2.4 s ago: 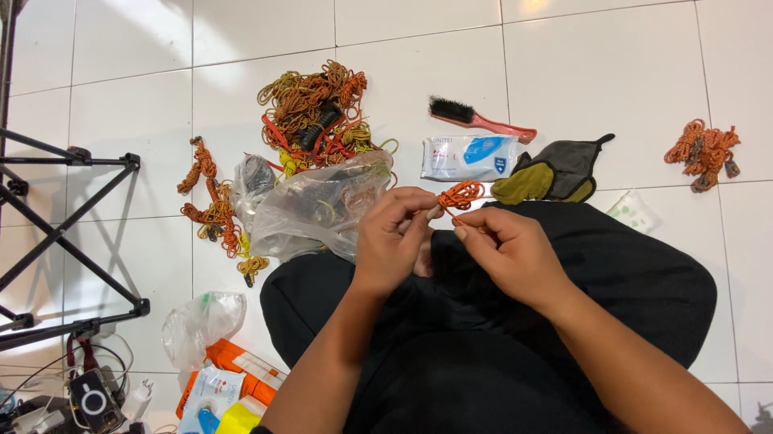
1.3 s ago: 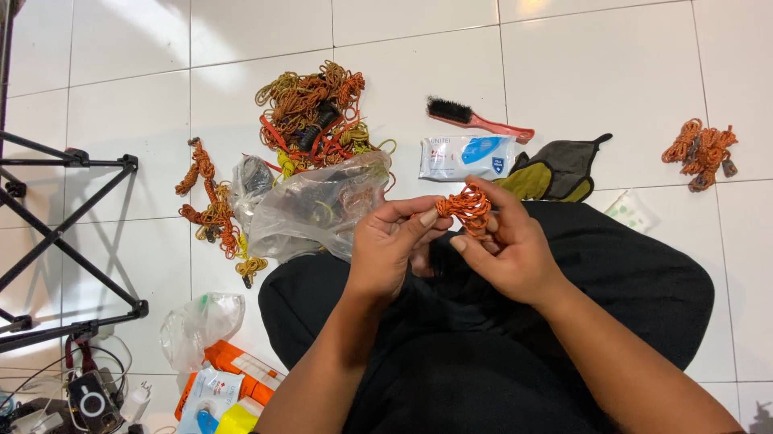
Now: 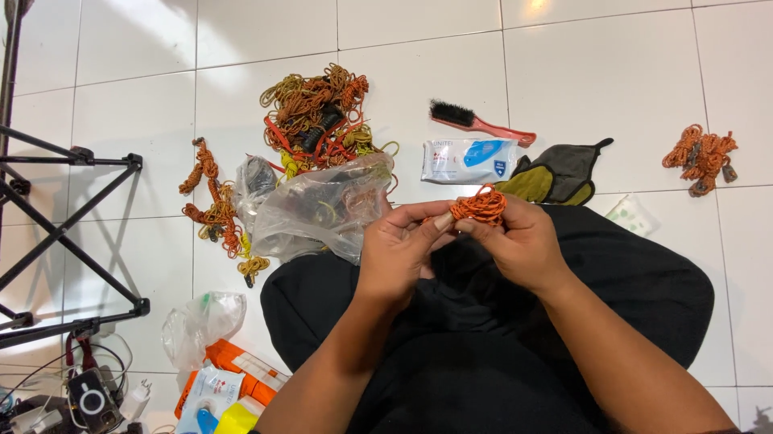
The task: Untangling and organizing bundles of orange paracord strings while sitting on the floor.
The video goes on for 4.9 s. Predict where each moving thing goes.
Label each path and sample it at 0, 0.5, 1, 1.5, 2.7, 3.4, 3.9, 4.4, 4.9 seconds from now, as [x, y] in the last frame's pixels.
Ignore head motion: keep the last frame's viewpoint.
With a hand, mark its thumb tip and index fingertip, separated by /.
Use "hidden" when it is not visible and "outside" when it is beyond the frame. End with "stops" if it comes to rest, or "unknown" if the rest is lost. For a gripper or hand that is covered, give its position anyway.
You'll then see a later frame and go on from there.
orange paracord bundle: [475, 209] [471, 217] [474, 224] [463, 235] [458, 184] [456, 196] [488, 249] [466, 211] [457, 206]
left hand: [444, 220]/[442, 207] [447, 232]/[446, 214] [451, 238]/[458, 226] [445, 242]/[456, 228] [442, 198]/[437, 194] [444, 208]/[440, 197] [469, 262]/[472, 249] [446, 221]/[446, 197] [455, 213]/[449, 197]
right hand: [463, 225]/[466, 207] [452, 237]/[470, 234] [467, 247]/[499, 242] [490, 228]/[479, 224] [465, 215]/[454, 200] [468, 218]/[462, 212] [491, 225]/[482, 227] [468, 222]/[466, 222] [463, 233]/[463, 226]

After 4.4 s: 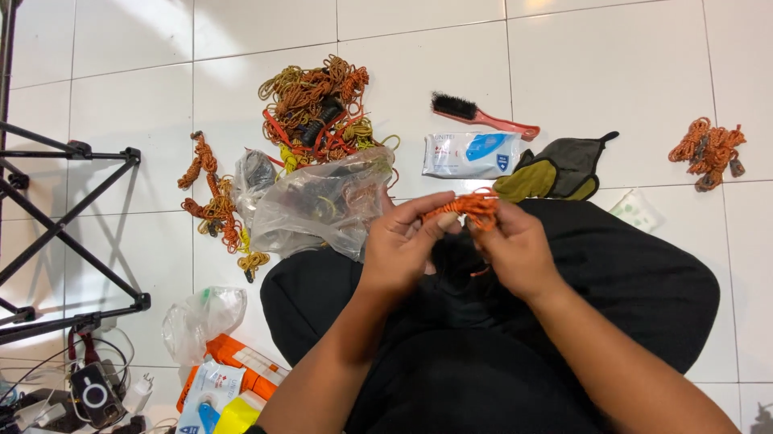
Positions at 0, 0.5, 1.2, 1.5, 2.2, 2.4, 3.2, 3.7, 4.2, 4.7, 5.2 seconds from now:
orange paracord bundle: [467, 209] [458, 204] [452, 230] [461, 235] [474, 259] [475, 257] [470, 238] [473, 233] [478, 243] [465, 247] [469, 244]
left hand: [447, 219]/[447, 195] [457, 212]/[450, 195] [465, 239]/[467, 219] [456, 244]/[463, 235] [463, 268]/[468, 233] [464, 261]/[474, 237] [462, 240]/[472, 224] [459, 231]/[467, 218] [462, 244]/[481, 228] [441, 229]/[468, 228] [456, 237]/[469, 233]
right hand: [469, 220]/[467, 220] [464, 231]/[464, 224] [478, 232]/[474, 224] [479, 232]/[472, 232] [484, 238]/[480, 233] [484, 238]/[481, 225] [479, 243]/[482, 223] [484, 239]/[475, 204] [494, 245]/[476, 242] [487, 248]/[477, 262] [483, 244]/[474, 256]

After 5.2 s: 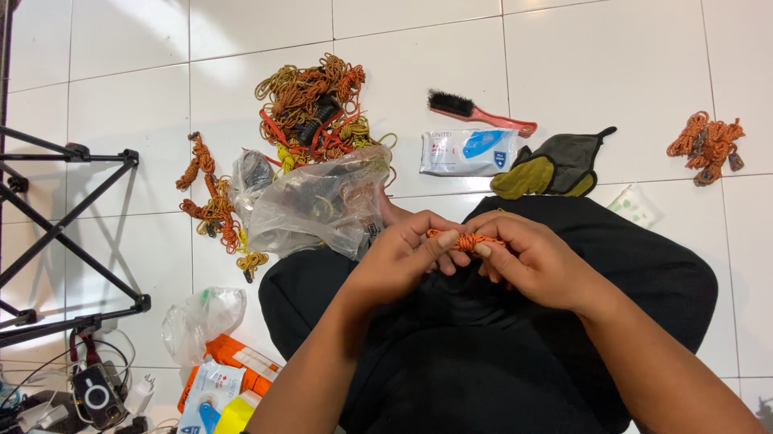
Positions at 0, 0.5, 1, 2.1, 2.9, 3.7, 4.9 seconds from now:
orange paracord bundle: [466, 241] [459, 217] [463, 256] [482, 265] [451, 215] [463, 234] [462, 224]
left hand: [454, 235]/[467, 231] [449, 228]/[447, 202] [450, 250]/[464, 231] [465, 272]/[484, 243] [446, 229]/[442, 201] [470, 241]/[472, 214] [456, 236]/[451, 218]
right hand: [481, 242]/[472, 254] [492, 222]/[474, 225] [484, 231]/[472, 228] [476, 204]/[471, 209] [465, 247]/[460, 247] [480, 218]/[474, 216] [488, 256]/[488, 250]

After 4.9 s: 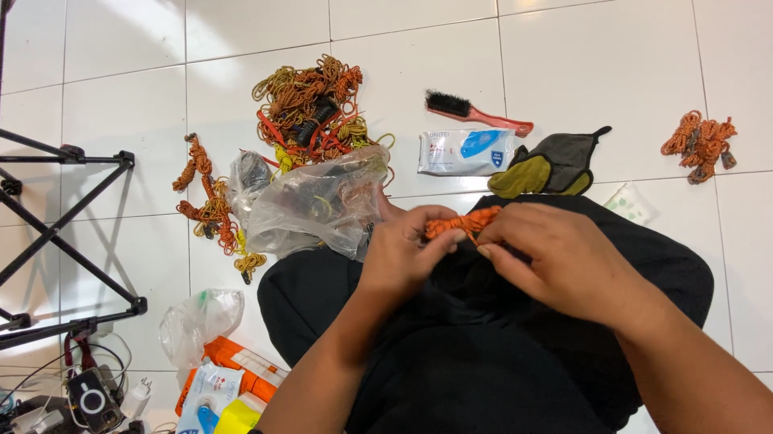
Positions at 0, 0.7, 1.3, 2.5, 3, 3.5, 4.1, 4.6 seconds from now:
orange paracord bundle: [463, 223] [455, 225] [482, 248] [487, 250] [462, 217] [452, 225] [457, 220] [445, 207]
left hand: [456, 235]/[451, 217] [454, 234]/[455, 215] [474, 255]/[474, 235] [482, 263]/[476, 241] [462, 220]/[455, 178] [456, 232]/[456, 210] [463, 235]/[463, 213] [451, 217]/[441, 203]
right hand: [489, 255]/[489, 248] [491, 240]/[478, 227] [486, 222]/[475, 223] [493, 210]/[485, 209] [466, 242]/[456, 230] [467, 234]/[469, 226] [466, 234]/[474, 229] [474, 236]/[458, 228]

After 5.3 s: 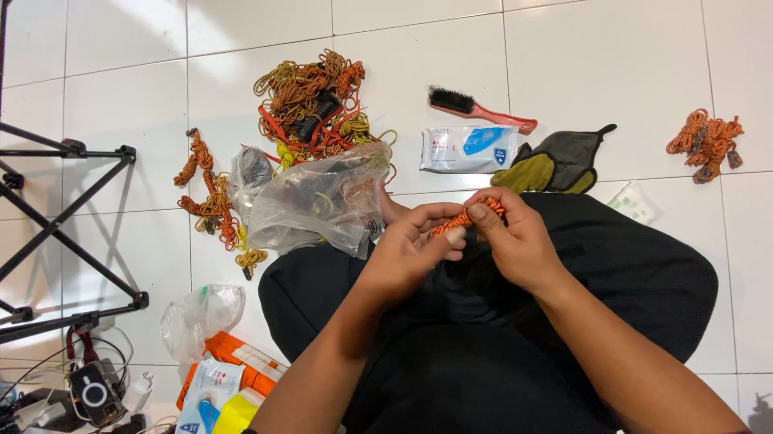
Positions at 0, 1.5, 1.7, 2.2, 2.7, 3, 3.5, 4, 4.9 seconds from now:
orange paracord bundle: [465, 218] [476, 263] [465, 280] [457, 267] [446, 253] [444, 233] [438, 204] [446, 207] [460, 268]
left hand: [454, 236]/[460, 205] [460, 275]/[477, 259] [460, 282]/[482, 269] [458, 273]/[478, 251] [450, 257]/[461, 233] [458, 238]/[451, 214] [430, 208]/[434, 195] [432, 209]/[438, 199] [444, 259]/[449, 245]
right hand: [474, 206]/[466, 205] [489, 228]/[475, 229] [480, 232]/[471, 241] [489, 223]/[485, 234] [510, 221]/[506, 229] [487, 244]/[476, 239] [451, 240]/[439, 218] [463, 242]/[447, 226] [469, 250]/[457, 227]

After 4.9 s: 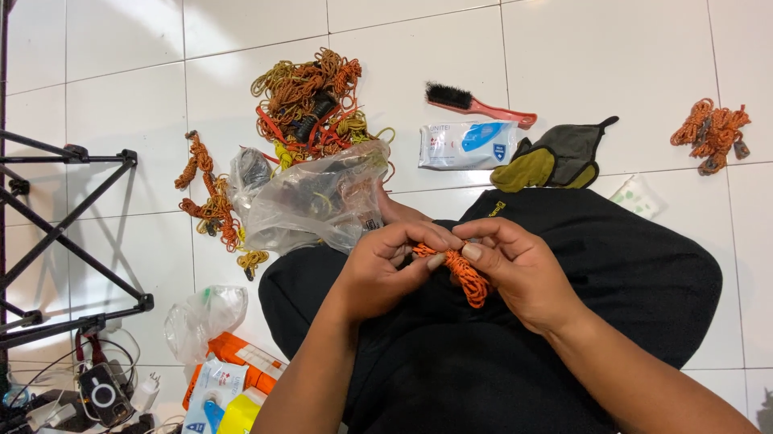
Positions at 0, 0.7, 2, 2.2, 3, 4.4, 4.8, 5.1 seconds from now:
orange paracord bundle: [459, 268] [477, 269] [465, 211] [452, 215] [453, 220] [448, 205] stops
left hand: [442, 259]/[447, 245] [460, 268]/[459, 256] [449, 236]/[454, 218] [437, 226]/[441, 210] [450, 232]/[447, 213] [428, 219]/[433, 198] stops
right hand: [467, 249]/[456, 226] [473, 231]/[467, 215] [459, 242]/[457, 215] [478, 240]/[480, 216] [460, 222]/[460, 216] [463, 238]/[474, 203] [460, 224]/[463, 208] [467, 223]/[467, 210]

